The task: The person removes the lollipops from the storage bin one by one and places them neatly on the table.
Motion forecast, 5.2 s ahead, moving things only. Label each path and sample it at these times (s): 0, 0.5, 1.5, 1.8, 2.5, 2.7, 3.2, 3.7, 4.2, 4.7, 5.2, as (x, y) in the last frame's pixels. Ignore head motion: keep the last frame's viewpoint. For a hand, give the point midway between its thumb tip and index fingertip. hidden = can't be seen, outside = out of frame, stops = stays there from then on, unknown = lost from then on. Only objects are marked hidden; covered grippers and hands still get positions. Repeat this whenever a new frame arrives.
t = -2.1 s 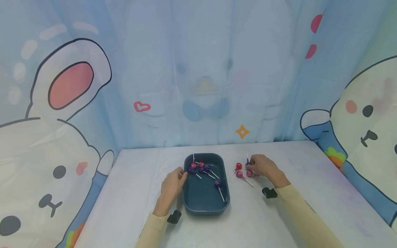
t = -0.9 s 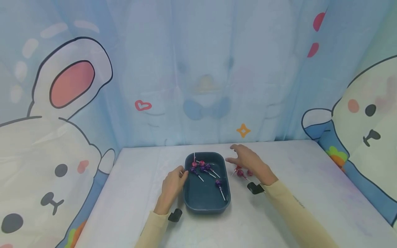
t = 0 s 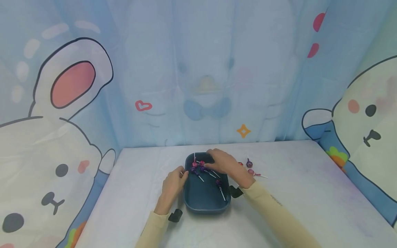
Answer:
purple lollipop: (197, 172) (197, 172) hidden hidden (195, 170) (196, 170) (200, 171) (210, 169) (220, 167) (229, 165) (239, 163)
right hand: (216, 158) (207, 168) (204, 170) (204, 170) (205, 171) (206, 171) (210, 171) (219, 170) (228, 168) (239, 166) (249, 164)

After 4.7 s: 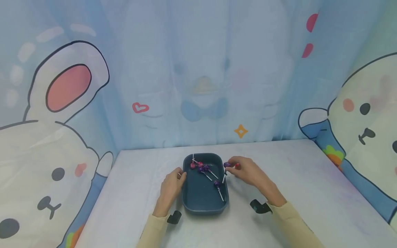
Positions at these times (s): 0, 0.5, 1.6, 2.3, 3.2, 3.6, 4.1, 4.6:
purple lollipop: (226, 165) (236, 163) (262, 170) stops
right hand: (236, 167) (246, 164) (273, 170) (272, 168) (243, 154) (228, 154) (216, 158) (217, 166)

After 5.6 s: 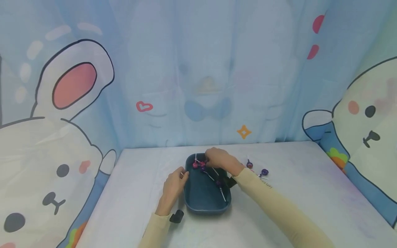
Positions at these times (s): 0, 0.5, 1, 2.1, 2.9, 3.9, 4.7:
purple lollipop: (208, 163) (211, 156) (222, 152) (255, 156) (255, 164) stops
right hand: (219, 162) (222, 157) (232, 155) (262, 159) (265, 164) (253, 153) (233, 154)

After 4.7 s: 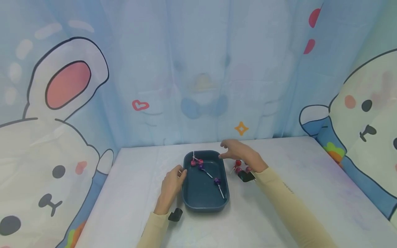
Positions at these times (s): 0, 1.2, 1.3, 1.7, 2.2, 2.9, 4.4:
purple lollipop: (202, 167) (202, 166) (201, 166) (201, 166) (203, 162) (205, 156) (237, 151)
right hand: (231, 151) (214, 164) (213, 165) (212, 163) (210, 164) (213, 161) (245, 153)

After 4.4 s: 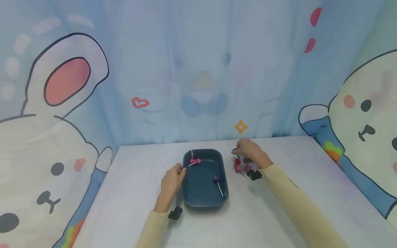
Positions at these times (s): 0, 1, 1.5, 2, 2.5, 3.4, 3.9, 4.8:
right hand: (245, 152) (247, 157) (242, 150) (235, 146) (226, 148) (210, 154) (210, 161) (210, 163)

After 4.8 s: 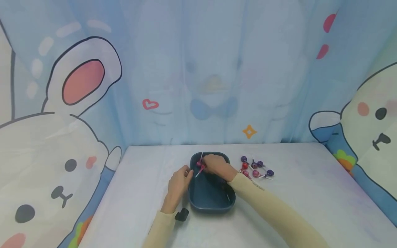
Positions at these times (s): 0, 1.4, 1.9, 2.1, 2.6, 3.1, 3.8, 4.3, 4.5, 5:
pink lollipop: (203, 167) (234, 156) (250, 158) (257, 159) (270, 162) (271, 164) (271, 164) hidden hidden hidden
right hand: (216, 166) (245, 157) (261, 158) (268, 160) (279, 163) (282, 166) (282, 162) (270, 158) (265, 158) (251, 157)

